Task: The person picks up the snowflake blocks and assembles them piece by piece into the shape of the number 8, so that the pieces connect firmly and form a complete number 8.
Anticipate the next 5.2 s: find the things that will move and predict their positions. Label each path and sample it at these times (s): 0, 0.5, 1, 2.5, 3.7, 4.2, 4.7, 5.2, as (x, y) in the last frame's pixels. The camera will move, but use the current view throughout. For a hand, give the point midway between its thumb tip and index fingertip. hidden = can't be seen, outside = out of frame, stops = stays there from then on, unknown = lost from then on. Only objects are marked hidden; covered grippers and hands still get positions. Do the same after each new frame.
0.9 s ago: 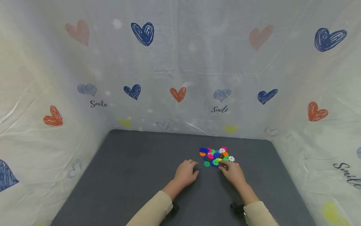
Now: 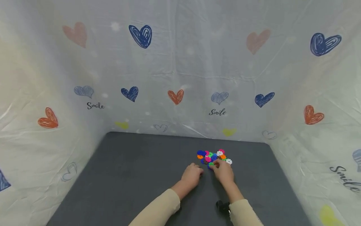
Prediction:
teal green snowflake block: (198, 170) (188, 174) (187, 175) (190, 176) (189, 177) (186, 174) (189, 175) (192, 176)
green snowflake block: (212, 164) (202, 172) (193, 174) (195, 174) stops
left hand: (199, 176) (187, 174) (185, 174) (188, 175) (187, 175) (184, 172) (188, 175) (190, 175)
right hand: (211, 165) (203, 172) (193, 176) stops

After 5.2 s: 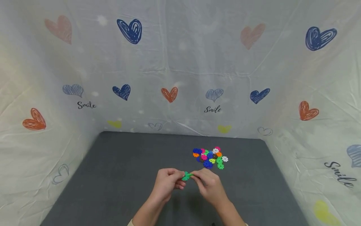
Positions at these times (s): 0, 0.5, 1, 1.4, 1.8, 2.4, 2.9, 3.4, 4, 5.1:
green snowflake block: (191, 175) (194, 171) (212, 169) stops
green snowflake block: (221, 166) (221, 166) (221, 166) (221, 166) (190, 174) (189, 174) (188, 172) (191, 172) (216, 171) (216, 171)
white snowflake block: (225, 159) (225, 159) (225, 159) (225, 159) (225, 159) (225, 159) (225, 159) (225, 159) (224, 158) (189, 174)
right hand: (189, 177) (192, 170) (213, 167) (220, 168) (190, 175) (188, 175) (187, 174) (192, 174) (221, 160) (191, 174)

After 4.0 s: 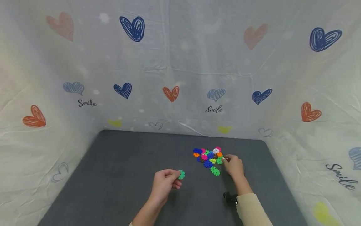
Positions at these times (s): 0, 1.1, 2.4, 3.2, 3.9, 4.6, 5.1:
green snowflake block: (217, 173) (217, 173) (217, 173) (218, 172) (198, 176) (194, 176) (195, 176)
white snowflake block: (225, 158) (191, 174) (192, 174) (183, 172) (186, 174) (188, 176) (189, 177)
left hand: (181, 174) (183, 174) (184, 174) (182, 173) (185, 174) (188, 178) (190, 179)
right hand: (222, 160) (192, 174) (192, 177) (216, 173) (199, 174) (194, 174) (193, 174)

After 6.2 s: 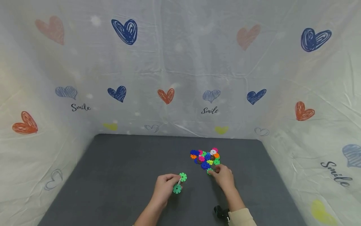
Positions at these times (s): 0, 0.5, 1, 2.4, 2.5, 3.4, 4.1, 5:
green snowflake block: (209, 171) (206, 172) (193, 176) (191, 177) (190, 176) (186, 177) stops
blue snowflake block: hidden hidden (206, 166) (206, 166) (206, 166) (205, 165) (203, 164) (192, 174)
right hand: (211, 170) (205, 174) (192, 177) (187, 180) (188, 178) (205, 163) (202, 163) (190, 171)

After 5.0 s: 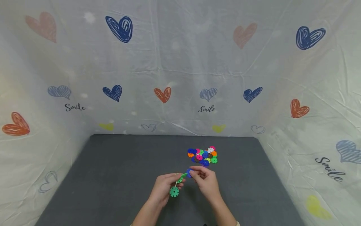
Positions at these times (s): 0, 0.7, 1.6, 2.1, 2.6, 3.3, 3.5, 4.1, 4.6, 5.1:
teal green snowflake block: (174, 192) (186, 197) (181, 200) (178, 198) (178, 198) (178, 198) (178, 199) (176, 201) (176, 200) (174, 205)
green snowflake block: (184, 176) (188, 176) (178, 180) (177, 179) (176, 178) (177, 178) (177, 179) (178, 180) (177, 180) (178, 183)
green snowflake block: (180, 180) (184, 182) (176, 187) (174, 185) (174, 185) (174, 185) (175, 185) (175, 186) (175, 185) (175, 189)
white snowflake block: (176, 185) (185, 189) (178, 193) (176, 191) (175, 191) (176, 191) (176, 192) (175, 193) (174, 192) (174, 196)
blue snowflake block: (190, 173) (191, 171) (181, 175) (180, 174) (179, 173) (181, 173) (181, 174) (183, 175) (182, 175) (182, 180)
dark blue snowflake block: hidden hidden (205, 163) (205, 163) (204, 164) (203, 163) (200, 165) (190, 173) (188, 174) (188, 178)
right hand: (188, 170) (191, 170) (203, 164) (204, 165) (205, 164) (203, 164) (199, 165) (189, 175) (188, 176) (188, 179)

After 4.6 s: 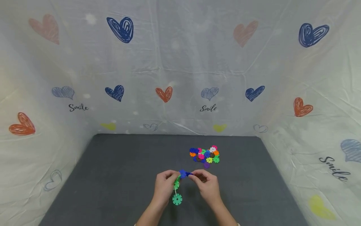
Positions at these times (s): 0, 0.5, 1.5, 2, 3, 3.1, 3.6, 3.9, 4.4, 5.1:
teal green snowflake block: (177, 199) (176, 204) (183, 201) (183, 197) (194, 198) (197, 201) (203, 200) (198, 202) (196, 196) (186, 206)
green snowflake block: (178, 179) (179, 182) (178, 182) (176, 180) (184, 184) (185, 187) (186, 192) (182, 192) (180, 189) (174, 190)
green snowflake block: (177, 185) (177, 188) (177, 189) (176, 187) (184, 191) (187, 194) (190, 198) (185, 198) (184, 195) (175, 197)
white snowflake block: (175, 191) (176, 195) (180, 195) (179, 192) (190, 195) (192, 198) (197, 199) (192, 200) (190, 196) (181, 202)
blue snowflake block: (183, 174) (184, 179) (181, 177) (179, 175) (184, 178) (184, 181) (183, 186) (180, 185) (177, 184) (175, 184)
dark blue snowflake block: (190, 173) (189, 178) (185, 173) (183, 170) (186, 173) (186, 175) (184, 179) (181, 179) (178, 177) (177, 178)
purple snowflake block: (207, 165) (207, 165) (206, 164) (193, 166) (190, 168) (189, 169) (185, 173) (183, 172) (180, 170) (180, 172)
green snowflake block: (216, 159) (216, 159) (216, 159) (216, 159) (216, 159) (216, 159) (216, 159) (215, 159) (216, 159) (199, 169)
right hand: (189, 175) (189, 178) (205, 167) (192, 165) (190, 165) (190, 167) (194, 167) (216, 157) (218, 160) (199, 169)

